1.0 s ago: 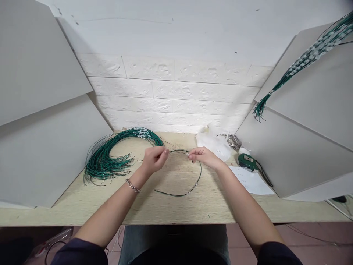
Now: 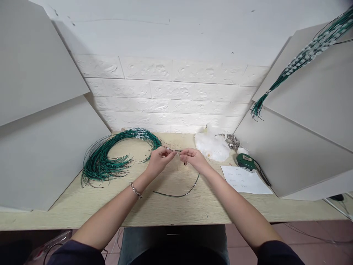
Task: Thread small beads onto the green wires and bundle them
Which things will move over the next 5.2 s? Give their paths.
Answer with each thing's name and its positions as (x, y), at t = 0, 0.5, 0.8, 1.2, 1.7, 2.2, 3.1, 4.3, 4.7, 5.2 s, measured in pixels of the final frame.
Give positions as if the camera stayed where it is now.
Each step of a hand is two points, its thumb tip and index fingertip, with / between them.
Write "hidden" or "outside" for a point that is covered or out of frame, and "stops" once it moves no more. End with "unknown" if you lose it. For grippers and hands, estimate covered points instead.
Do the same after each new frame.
left hand: (176, 153)/(173, 158) (176, 152)/(174, 157) (175, 150)/(175, 150) (171, 146)/(171, 147) (170, 145)/(169, 148) (172, 147)/(171, 152) (174, 149)/(174, 154) (172, 148)/(170, 153) (173, 148)/(171, 155) (173, 149)/(173, 153)

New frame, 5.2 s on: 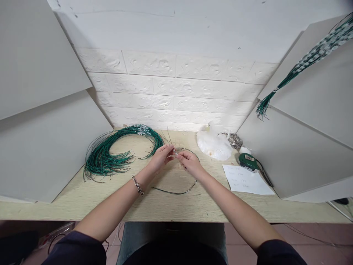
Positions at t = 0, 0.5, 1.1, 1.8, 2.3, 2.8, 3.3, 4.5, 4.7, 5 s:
small metal bead: hidden hidden hidden hidden hidden hidden hidden hidden (219, 135) (186, 146)
left hand: (174, 146)/(174, 151) (172, 144)/(171, 145) (161, 137)/(162, 138) (157, 136)/(158, 136) (163, 137)/(164, 140) (172, 143)/(171, 146) (174, 144)/(173, 148) (175, 146)/(174, 151) (176, 147)/(175, 151) (177, 150)/(177, 153)
right hand: (177, 155)/(177, 159) (176, 156)/(177, 160) (172, 161)/(175, 164) (173, 162)/(174, 166) (178, 157)/(180, 164) (223, 149)/(223, 148) (219, 152)/(219, 151) (225, 146)/(225, 146) (221, 136)/(221, 137) (189, 147)/(188, 147)

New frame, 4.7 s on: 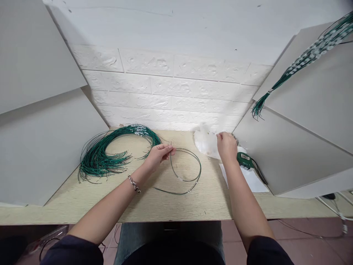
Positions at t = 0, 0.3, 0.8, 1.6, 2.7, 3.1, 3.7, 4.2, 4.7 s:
green wire strands with white beads: (201, 167) (201, 168) (202, 170) (201, 172) (202, 173) stops
small metal bead: (216, 135) (184, 146) (176, 151) hidden hidden hidden hidden hidden hidden
left hand: (174, 147)/(173, 150) (175, 150)/(175, 153) (177, 152)/(177, 155) (182, 160)/(179, 165) (181, 158)/(180, 163) (179, 159)/(178, 164) (180, 161)/(178, 166) stops
right hand: (218, 136)/(217, 137) (187, 147)/(186, 147) (179, 154)/(173, 154) (182, 150)/(182, 150) (180, 155)/(178, 157) (178, 155)/(177, 157) (179, 157)/(177, 159) (179, 158)/(177, 162) (179, 159)/(176, 163)

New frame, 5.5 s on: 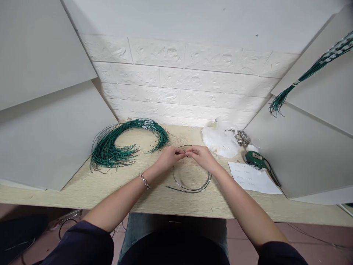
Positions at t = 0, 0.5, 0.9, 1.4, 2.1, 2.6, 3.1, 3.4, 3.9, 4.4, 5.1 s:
left hand: (188, 154)/(184, 159) (187, 151)/(187, 157) (188, 150)/(188, 155) (187, 151)/(186, 156) (186, 150)/(186, 156) (186, 151)/(184, 157) (186, 151)/(183, 157) (185, 151)/(184, 157) (186, 152)/(185, 158) (187, 149)/(187, 149) (186, 148)/(187, 150)
right hand: (187, 153)/(184, 155) (186, 149)/(185, 151) (186, 148)/(184, 149) (186, 150)/(185, 150) (187, 149)/(184, 149) (186, 150)/(185, 149) (186, 150)/(186, 149) (186, 150)/(185, 150) (186, 150)/(186, 150) (190, 144)/(187, 146) (186, 147)/(186, 149)

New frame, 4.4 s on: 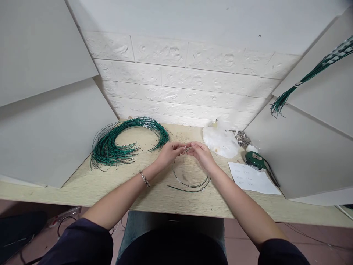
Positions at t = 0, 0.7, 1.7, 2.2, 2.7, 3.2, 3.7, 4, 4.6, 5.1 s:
green wire strands with white beads: (210, 169) (213, 164) stops
right hand: (191, 144)/(188, 145) (187, 147)/(186, 148) (189, 146)/(189, 148) (185, 151)/(188, 154) (185, 152)/(189, 155) (186, 153)/(190, 156) (185, 152)/(187, 157) (185, 154)/(185, 157) (189, 150)/(190, 152) (185, 153)/(188, 157)

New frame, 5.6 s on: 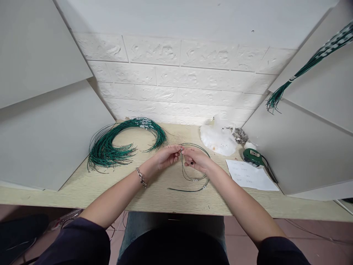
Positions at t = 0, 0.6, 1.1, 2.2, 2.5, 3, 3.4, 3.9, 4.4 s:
right hand: (181, 152)/(184, 155) (182, 151)/(186, 155) (182, 152)/(184, 154) (182, 154)/(182, 155) (187, 147)/(188, 148) (183, 148)/(184, 150) stops

